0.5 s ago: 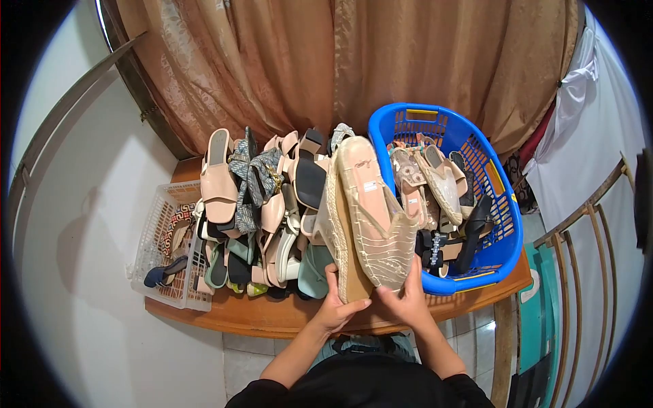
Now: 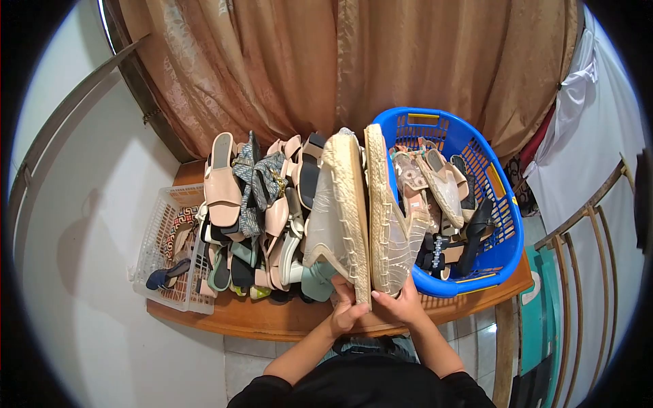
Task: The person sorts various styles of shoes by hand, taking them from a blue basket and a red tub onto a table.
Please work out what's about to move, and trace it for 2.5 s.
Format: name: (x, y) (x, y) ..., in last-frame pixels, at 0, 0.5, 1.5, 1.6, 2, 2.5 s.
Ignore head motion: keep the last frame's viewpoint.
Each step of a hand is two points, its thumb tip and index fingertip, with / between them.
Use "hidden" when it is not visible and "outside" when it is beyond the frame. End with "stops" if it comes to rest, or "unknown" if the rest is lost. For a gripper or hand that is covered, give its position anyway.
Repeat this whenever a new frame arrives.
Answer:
beige mesh espadrille mule: (339, 216) (322, 216) (324, 221) (319, 225) (306, 225) (330, 241)
beige mesh espadrille mule: (390, 216) (369, 223) (375, 223) (367, 226) (357, 227) (366, 255)
left hand: (367, 302)/(353, 272) (363, 293)/(345, 269) (367, 301)/(341, 270) (366, 301)/(340, 266) (382, 307)/(325, 263) (370, 333)/(346, 282)
right hand: (369, 295)/(388, 252) (371, 304)/(378, 261) (375, 307)/(381, 264) (374, 306)/(380, 264) (361, 313)/(374, 262) (377, 313)/(367, 269)

